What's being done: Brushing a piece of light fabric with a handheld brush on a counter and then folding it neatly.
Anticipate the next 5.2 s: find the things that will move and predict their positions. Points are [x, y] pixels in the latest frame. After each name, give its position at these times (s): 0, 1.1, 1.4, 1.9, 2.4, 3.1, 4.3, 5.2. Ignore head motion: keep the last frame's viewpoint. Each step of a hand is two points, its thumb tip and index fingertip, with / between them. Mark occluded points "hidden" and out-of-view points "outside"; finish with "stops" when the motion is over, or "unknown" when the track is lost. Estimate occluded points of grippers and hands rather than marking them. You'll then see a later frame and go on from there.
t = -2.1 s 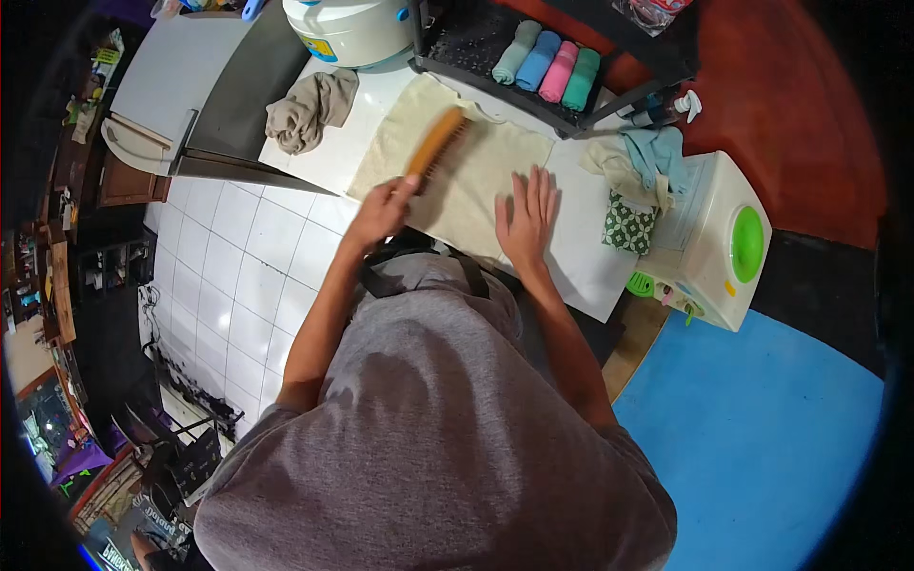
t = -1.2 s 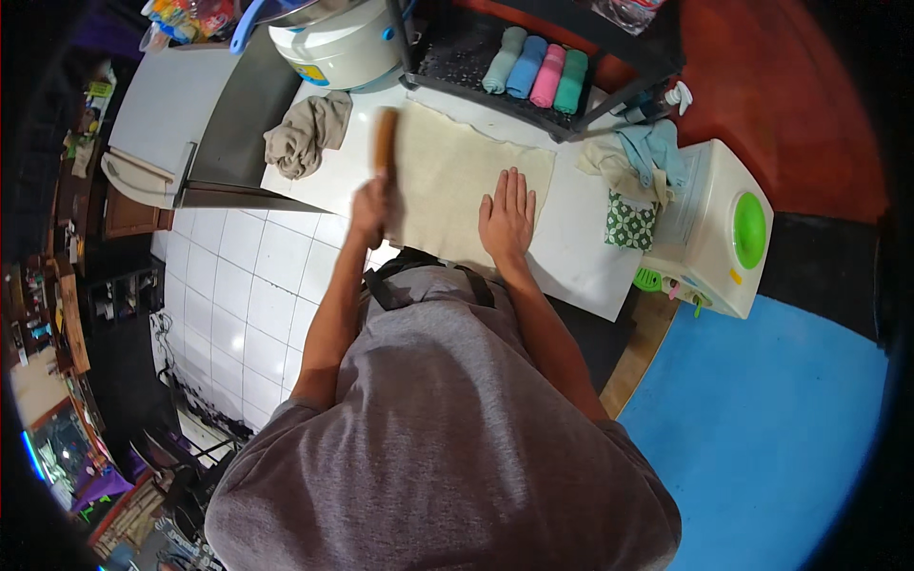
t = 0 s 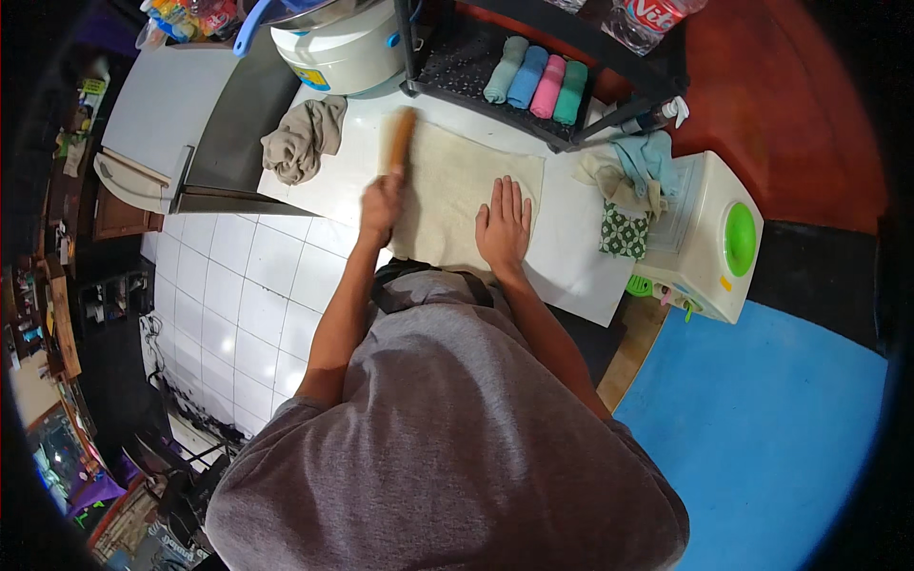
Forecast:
wooden hand brush: [397, 150] [454, 169] [368, 142] [358, 157] [365, 171] [337, 209] [470, 228] [490, 174]
left hand: [395, 170]/[399, 190] [441, 191]/[436, 212] [379, 160]/[386, 180] [366, 174]/[369, 192] [368, 192]/[370, 209] [345, 230]/[354, 242] [430, 194]/[436, 157] [444, 156]/[449, 120]
right hand: [485, 207]/[502, 180] [489, 190]/[504, 165] [489, 189]/[506, 162] [497, 186]/[508, 161] [505, 180]/[521, 157] [506, 179]/[523, 158] [468, 252]/[496, 234] [480, 201]/[500, 180]

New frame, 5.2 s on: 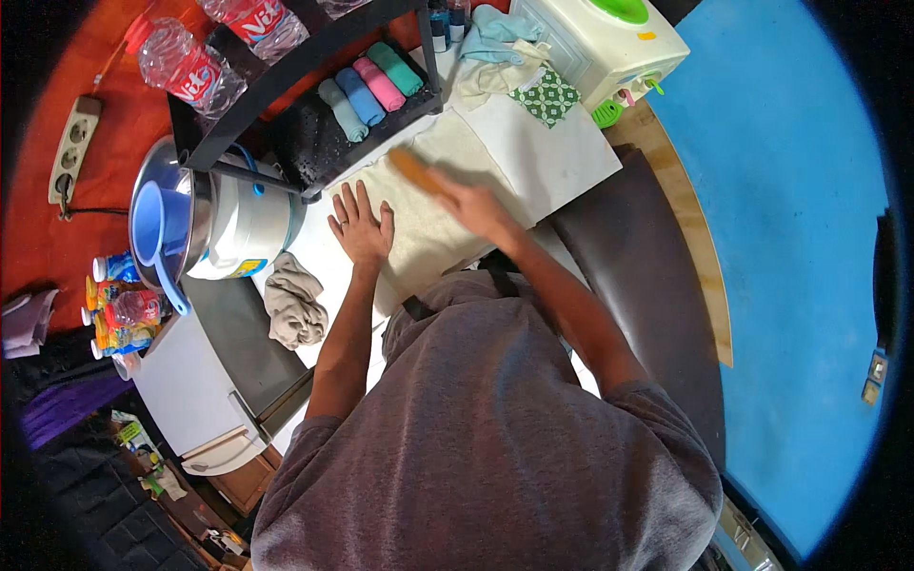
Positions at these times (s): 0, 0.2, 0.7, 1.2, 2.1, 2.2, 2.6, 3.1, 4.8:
wooden hand brush: [424, 180] [467, 151] [543, 149] [528, 169] [528, 169] [528, 169] [592, 188] [402, 193] [385, 211]
left hand: [385, 207]/[358, 183] [388, 205]/[363, 181] [407, 272]/[396, 240] [399, 318]/[401, 307] [338, 205]/[326, 199] [349, 216]/[332, 207] [403, 231]/[366, 207] [369, 224]/[340, 204] [353, 232]/[336, 208]
right hand: [441, 203]/[436, 174] [469, 171]/[475, 146] [548, 185]/[560, 156] [526, 249]/[515, 241] [507, 112]/[509, 97] [533, 147]/[535, 127] [584, 216]/[608, 203] [427, 220]/[424, 197] [421, 238]/[409, 210]

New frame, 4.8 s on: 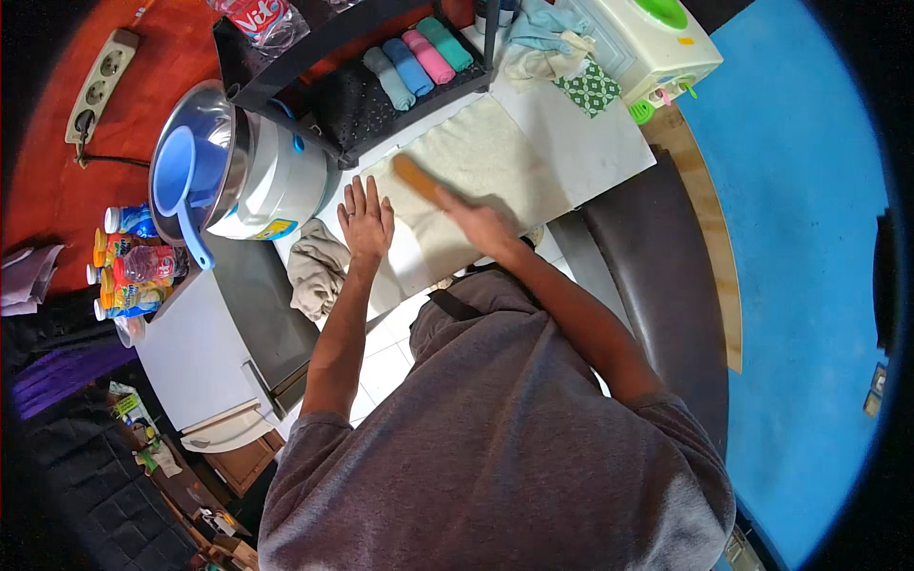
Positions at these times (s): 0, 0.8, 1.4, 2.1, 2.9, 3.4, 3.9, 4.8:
wooden hand brush: [424, 184] [531, 130] [550, 147] [485, 188] [451, 226] [425, 255] [474, 230] [539, 223]
left hand: [385, 204]/[370, 179] [417, 230]/[370, 177] unknown
right hand: [456, 215]/[446, 186] [525, 162]/[536, 142] [546, 175]/[557, 151] [493, 220]/[495, 196] [474, 257]/[459, 236] [465, 278]/[449, 270] [493, 266]/[494, 239] [552, 243]/[552, 228]

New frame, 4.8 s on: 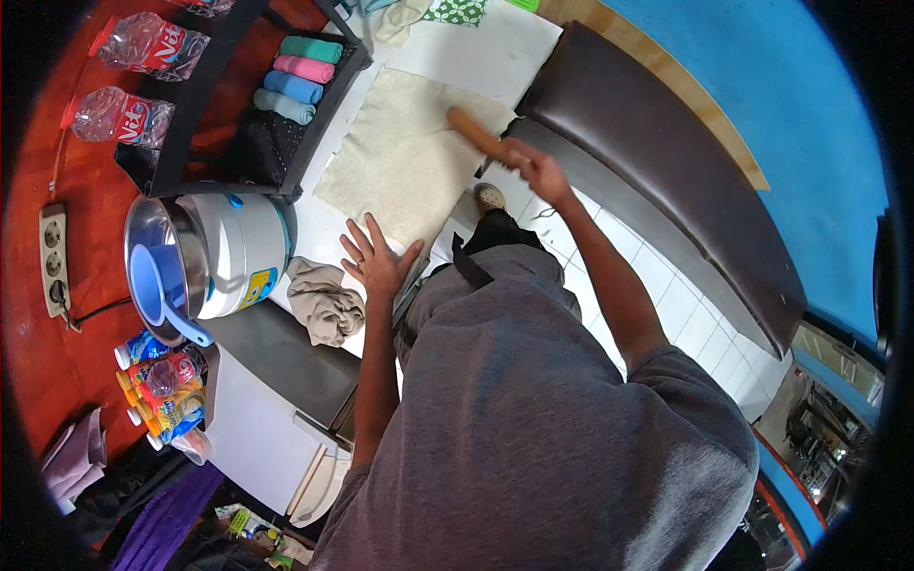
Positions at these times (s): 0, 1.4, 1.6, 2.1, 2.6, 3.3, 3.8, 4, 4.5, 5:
wooden hand brush: [484, 141] [437, 123] [434, 171] [404, 223] [416, 204] [443, 166] [427, 189] [496, 93] [479, 92] [449, 109]
left hand: [423, 246]/[366, 216] [434, 248]/[373, 207] [435, 247]/[368, 208] [436, 246]/[368, 208] [421, 230]/[373, 209] [420, 224]/[350, 184] stops
right hand: [511, 154]/[504, 141] [473, 158]/[461, 133] [467, 187]/[456, 175] [441, 218]/[424, 202] [448, 215]/[431, 190] [472, 184]/[462, 163] [461, 198]/[443, 177] [508, 109]/[513, 84] [485, 106]/[493, 87] [463, 125]/[463, 100]

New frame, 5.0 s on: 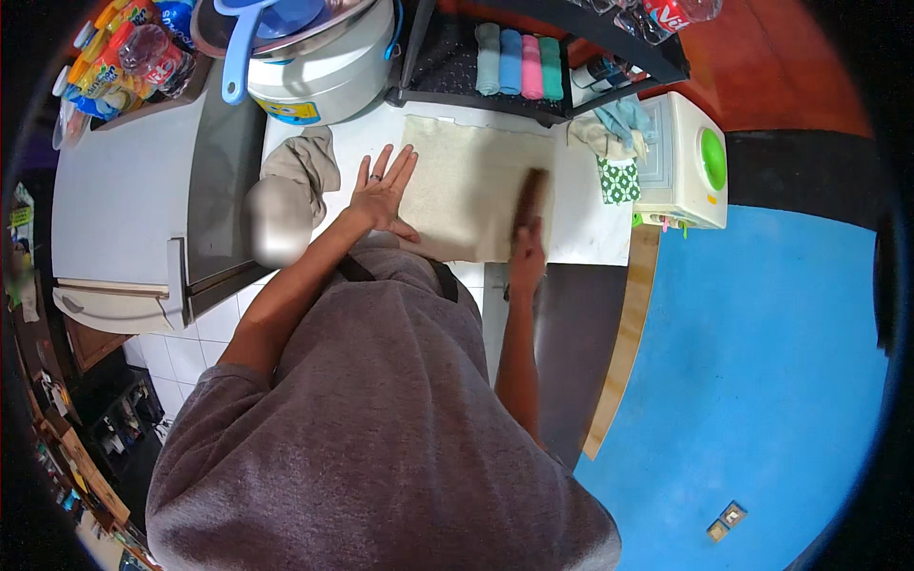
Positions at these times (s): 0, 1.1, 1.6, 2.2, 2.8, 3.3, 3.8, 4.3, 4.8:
wooden hand brush: [528, 210] [504, 185] [481, 171] [518, 180] [509, 181] [451, 192] [428, 198] [486, 188] [559, 217]
left hand: [410, 244]/[412, 154] [411, 222]/[399, 130] [413, 222]/[400, 130] unknown
right hand: [522, 229]/[540, 217] [496, 209]/[513, 195] [479, 200]/[499, 176] [514, 205]/[529, 189] [504, 209]/[521, 194] [459, 227]/[468, 202] [439, 235]/[445, 208] [486, 223]/[499, 203] [552, 239]/[572, 234]

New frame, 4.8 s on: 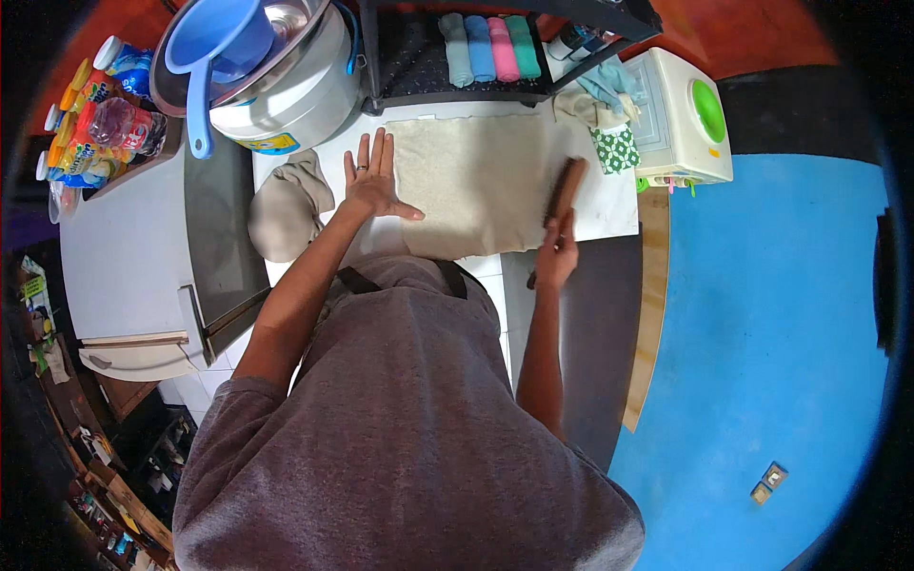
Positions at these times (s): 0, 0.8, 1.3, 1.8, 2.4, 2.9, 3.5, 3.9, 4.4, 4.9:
wooden hand brush: [563, 198] [442, 214] [504, 198] [563, 225] [573, 244] [541, 235] [486, 192] [477, 206] [467, 199] [364, 188]
right hand: [559, 222]/[578, 213] [457, 249]/[464, 220] [503, 239]/[516, 219] [550, 251]/[569, 239] [557, 262]/[579, 257] [533, 265]/[548, 250] [503, 246]/[499, 233] [511, 180]/[512, 155] [510, 176]/[516, 150] [518, 177]/[523, 155]

